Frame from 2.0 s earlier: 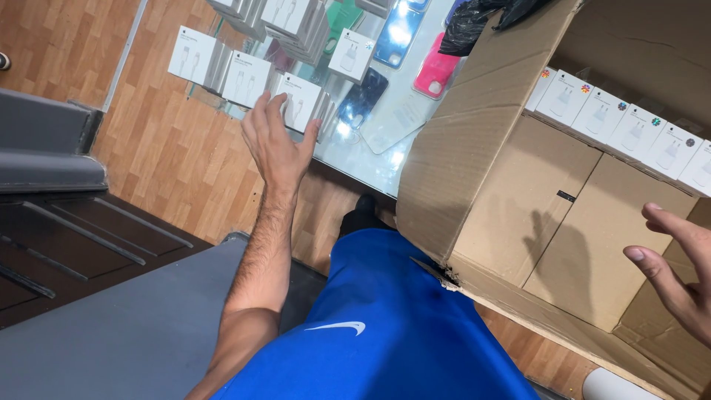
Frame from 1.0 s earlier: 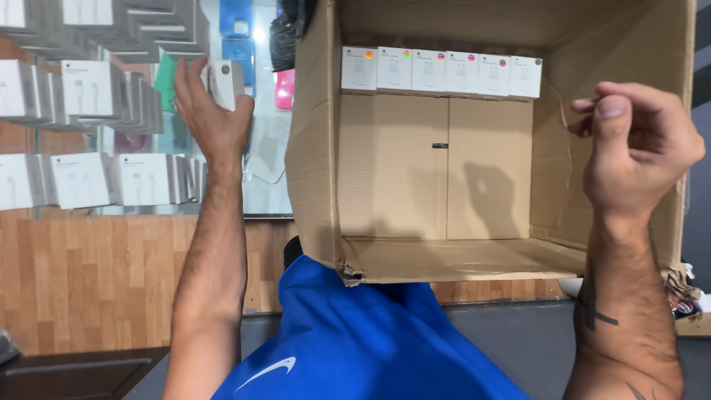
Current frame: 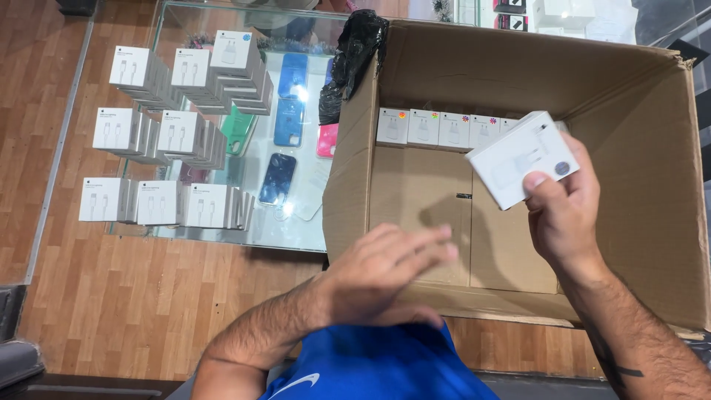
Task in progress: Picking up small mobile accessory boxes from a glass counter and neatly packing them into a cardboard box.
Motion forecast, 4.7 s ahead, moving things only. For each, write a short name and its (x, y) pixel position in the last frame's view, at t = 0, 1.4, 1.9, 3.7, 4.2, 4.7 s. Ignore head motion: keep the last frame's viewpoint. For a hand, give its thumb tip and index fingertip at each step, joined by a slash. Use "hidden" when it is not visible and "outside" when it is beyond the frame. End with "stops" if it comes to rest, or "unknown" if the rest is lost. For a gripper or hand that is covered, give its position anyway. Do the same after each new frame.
white power adapter box: (522, 160) (392, 126) (389, 123) stops
white power adapter box: (231, 50) (231, 50) hidden (252, 77) (434, 134) (441, 123)
left hand: (442, 315)/(446, 238) (410, 309)/(423, 283) (410, 311)/(423, 283) (263, 59)/(224, 38) (428, 177)/(400, 132) (414, 350)/(427, 283)
right hand: (526, 179)/(536, 138) (403, 125)/(410, 108) (388, 147)/(393, 112) (481, 257)/(477, 213) (440, 149)/(444, 113) (446, 121)/(467, 106)

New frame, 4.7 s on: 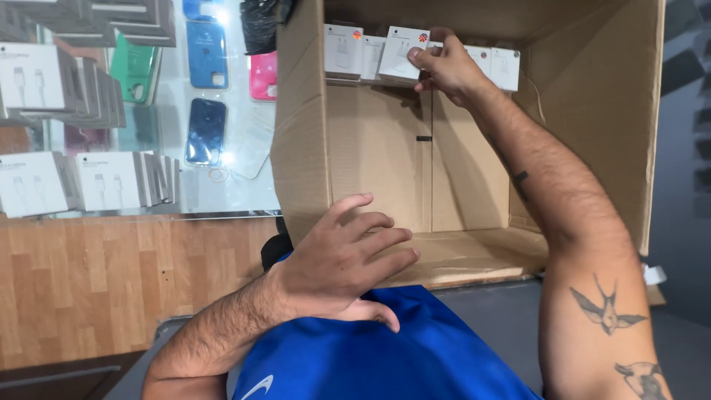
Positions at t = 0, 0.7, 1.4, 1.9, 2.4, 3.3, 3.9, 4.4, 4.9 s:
white power adapter box: (403, 54) (382, 56) (385, 49) stops
left hand: (405, 334)/(410, 254) (399, 289)/(412, 254) (202, 35)/(180, 26) unknown
right hand: (409, 51)/(431, 31) (390, 50)/(401, 38) (465, 211)/(445, 161) (512, 238)/(513, 194) (473, 103)/(474, 70) (435, 45)/(449, 42) (419, 49)/(434, 48) (446, 104)/(450, 69) (472, 244)/(475, 172)

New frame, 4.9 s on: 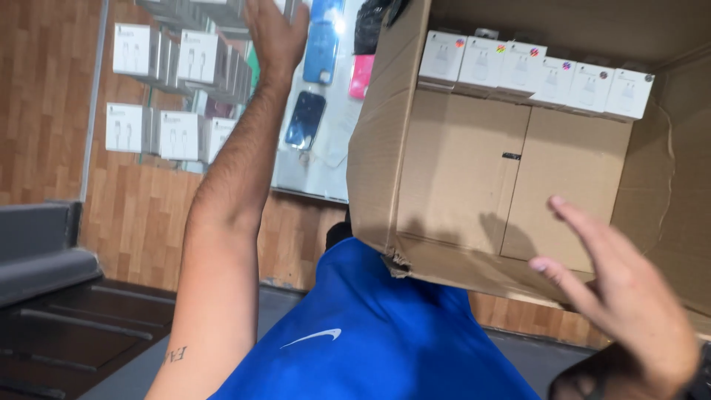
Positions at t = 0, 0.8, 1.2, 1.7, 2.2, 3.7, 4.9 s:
white power adapter box: hidden outside (503, 68) (586, 79) (559, 74) stops
white power adapter box: hidden hidden outside outside outside (276, 5) (654, 58)
right hand: (536, 273)/(554, 198) (520, 251)/(535, 198) (558, 193)/(576, 131) (584, 86)/(617, 64) (566, 69)/(581, 66) (568, 279)/(567, 220) (664, 56)/(667, 46)

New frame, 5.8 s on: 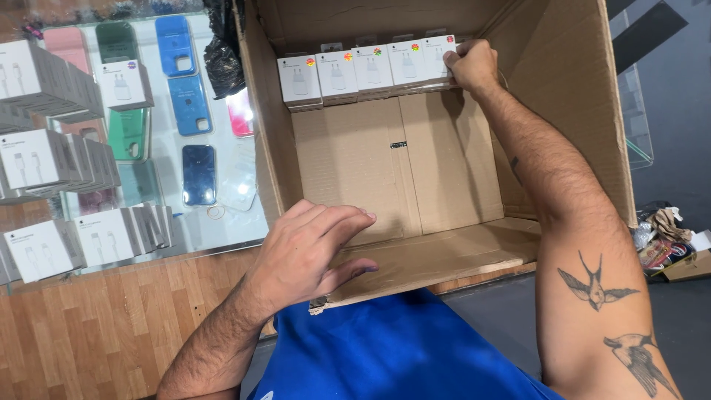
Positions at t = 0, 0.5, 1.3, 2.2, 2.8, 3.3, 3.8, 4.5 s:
white power adapter box: (120, 83) (120, 83) (129, 84) (354, 145) (500, 45) (477, 56) (474, 55) (458, 61)
left hand: (378, 265)/(368, 218) (340, 246)/(327, 228) (159, 101)/(133, 90) (380, 191)/(324, 159) (388, 290)/(388, 241) (385, 276)/(383, 229) (387, 277)/(385, 233) (171, 204)/(152, 198)
right hand: (447, 53)/(452, 57) (440, 62)/(455, 51) (491, 245)/(495, 197) (384, 203)/(410, 113) (504, 52)/(513, 25) (485, 62)/(493, 50) (479, 65)/(493, 51) (450, 225)/(423, 172)

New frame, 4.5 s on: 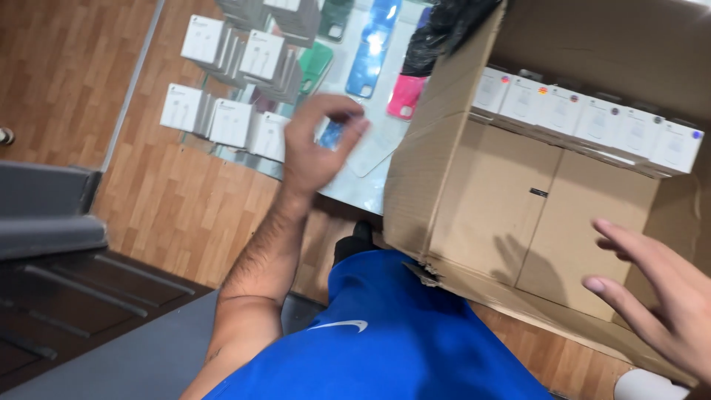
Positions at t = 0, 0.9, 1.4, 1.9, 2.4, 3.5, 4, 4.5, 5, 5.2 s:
white cable box: (270, 137) (308, 118) (542, 180) (468, 153) (461, 142) (468, 138) stops
white cable box: hidden hidden (293, 132) (293, 132) (293, 132) (295, 134) (496, 149) (451, 189) stops
left hand: (374, 132)/(365, 119) (329, 137)/(298, 112) (530, 265)/(515, 172) (452, 282)/(448, 239) (323, 192)/(312, 180) (304, 154)/(281, 149) (476, 224)/(436, 176) (437, 292)/(441, 240) (434, 286)/(437, 246) (433, 288)/(437, 246)
right hand: (586, 287)/(587, 223) (585, 257)/(600, 220) (554, 188)/(568, 153) (481, 150)/(487, 143) (469, 140)/(482, 133) (531, 129)/(529, 138) (511, 166)/(527, 122) (466, 188)/(468, 174) (458, 186)/(466, 176) (458, 186)/(464, 177)

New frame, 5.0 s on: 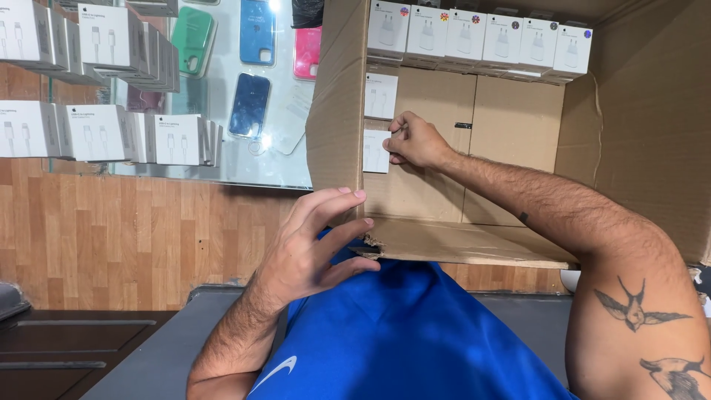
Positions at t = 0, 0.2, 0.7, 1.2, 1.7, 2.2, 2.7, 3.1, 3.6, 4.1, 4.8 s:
white cable box: (178, 140) (178, 140) (178, 140) (185, 142) (370, 139) (407, 156) (379, 190) (385, 190) (385, 194) (377, 187) (374, 184)
left hand: (380, 264)/(372, 223) (380, 266)/(371, 224) (216, 153)/(180, 141) (208, 158)/(182, 151) (379, 180)/(329, 164) (394, 268)/(385, 238) (381, 248)/(382, 248) stops
right hand: (387, 145)/(393, 133) (387, 145)/(391, 134) (418, 86)/(421, 82) (439, 98)/(440, 99) (400, 166)/(398, 111) (424, 146)/(421, 134) (383, 192)/(386, 186) (394, 182)/(391, 182) (394, 187)/(390, 198) (381, 181)/(388, 176) (379, 175)/(390, 145)

